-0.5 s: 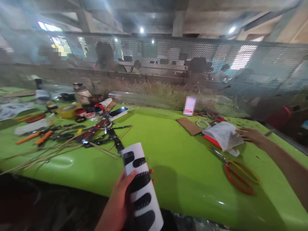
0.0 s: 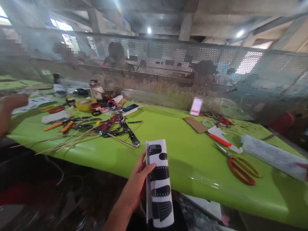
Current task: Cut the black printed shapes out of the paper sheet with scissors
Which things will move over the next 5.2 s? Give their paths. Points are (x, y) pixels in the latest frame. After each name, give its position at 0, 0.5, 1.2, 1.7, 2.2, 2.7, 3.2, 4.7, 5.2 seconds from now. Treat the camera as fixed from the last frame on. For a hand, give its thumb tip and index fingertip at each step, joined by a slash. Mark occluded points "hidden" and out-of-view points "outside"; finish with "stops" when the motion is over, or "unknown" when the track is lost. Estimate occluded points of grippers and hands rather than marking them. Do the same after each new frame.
white sheet with black printed shapes: (159, 183) (153, 164) (168, 176) outside (158, 204) (157, 207) (158, 204) (173, 206) (176, 201)
rolled white paper with line drawing: (247, 144) (275, 157) stops
left hand: (156, 161)/(150, 150) (158, 158)/(151, 151) (156, 206)/(153, 199) outside (121, 199)/(124, 199) (121, 186)/(120, 184) (111, 183)/(105, 188) (130, 188)/(129, 162) (141, 196)/(143, 169)

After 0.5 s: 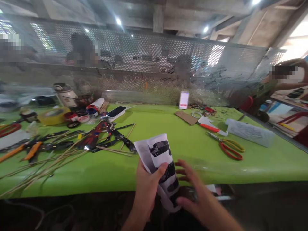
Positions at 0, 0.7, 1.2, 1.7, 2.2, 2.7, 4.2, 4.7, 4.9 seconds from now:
white sheet with black printed shapes: (161, 168) (179, 175) outside (176, 206) (177, 210) (176, 206) (188, 202) (190, 196) (188, 202)
left hand: (167, 161)/(155, 154) (181, 213)/(175, 206) outside (139, 217)/(142, 215) (133, 202)/(132, 201) (122, 204)/(115, 212) (143, 201)/(133, 172) (159, 205)/(151, 175) (154, 189)/(145, 164)
right hand: (185, 187)/(185, 158) (196, 175)/(191, 166) unknown

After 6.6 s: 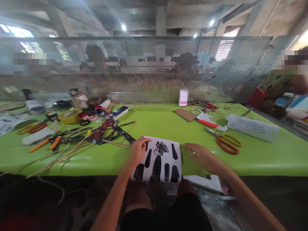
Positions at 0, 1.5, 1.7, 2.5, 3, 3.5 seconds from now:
white sheet with black printed shapes: (157, 164) (180, 155) (180, 154) (179, 158) stops
left hand: (145, 144)/(152, 142) (140, 151)/(145, 146) (139, 151)/(145, 146) (133, 134)/(134, 131) (131, 120)/(129, 117) (134, 121)/(132, 118)
right hand: (188, 152)/(183, 146) (175, 146)/(171, 138) stops

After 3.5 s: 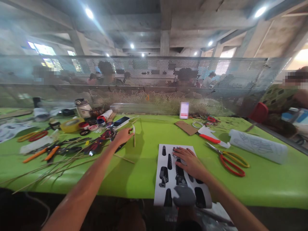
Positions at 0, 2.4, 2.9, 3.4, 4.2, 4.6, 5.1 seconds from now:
white sheet with black printed shapes: (180, 176) (180, 176) (180, 176) (180, 176) (177, 183) (177, 182) (176, 180)
left hand: (133, 133)/(132, 130) (148, 169)/(155, 165) (149, 168)/(155, 166) (148, 170)/(155, 165) (152, 173)/(157, 168) stops

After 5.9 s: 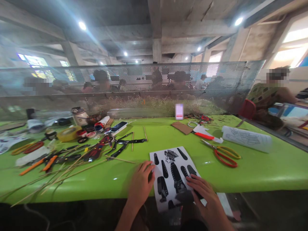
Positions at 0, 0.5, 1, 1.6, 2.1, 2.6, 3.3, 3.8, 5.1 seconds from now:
white sheet with black printed shapes: (176, 176) (176, 176) (176, 176) (176, 176) (174, 182) (172, 182) (175, 208) outside (178, 182)
red and yellow handled scissors: (221, 153) (221, 153) (221, 153) (221, 153) (220, 151) (221, 148) (195, 179) (183, 197) (217, 223)
left hand: (151, 172)/(156, 166) (151, 171)/(156, 167) (151, 172)/(156, 167) (152, 171)/(156, 168) (154, 171)/(153, 170) (153, 170)/(154, 158) (159, 196)/(173, 176) (153, 221)/(173, 181) (187, 226)/(184, 207)
right hand: (193, 189)/(186, 184) (192, 190)/(186, 184) (191, 190)/(186, 184) (194, 189)/(189, 185) (219, 154)/(216, 150) (221, 150)/(219, 143) (183, 183)/(183, 165) (171, 203)/(170, 180) (211, 205)/(212, 201)

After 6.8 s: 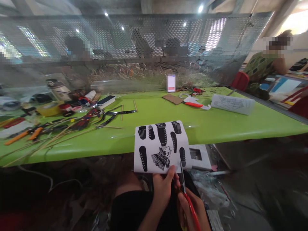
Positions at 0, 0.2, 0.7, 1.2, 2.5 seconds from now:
left hand: (175, 164)/(176, 177) (174, 164)/(174, 175) (173, 163)/(170, 178) (172, 164)/(169, 179) (172, 167)/(167, 168)
right hand: (177, 191)/(172, 193) (177, 192)/(174, 198) (175, 189)/(172, 193) (176, 187)/(172, 190) (172, 186)/(173, 192)

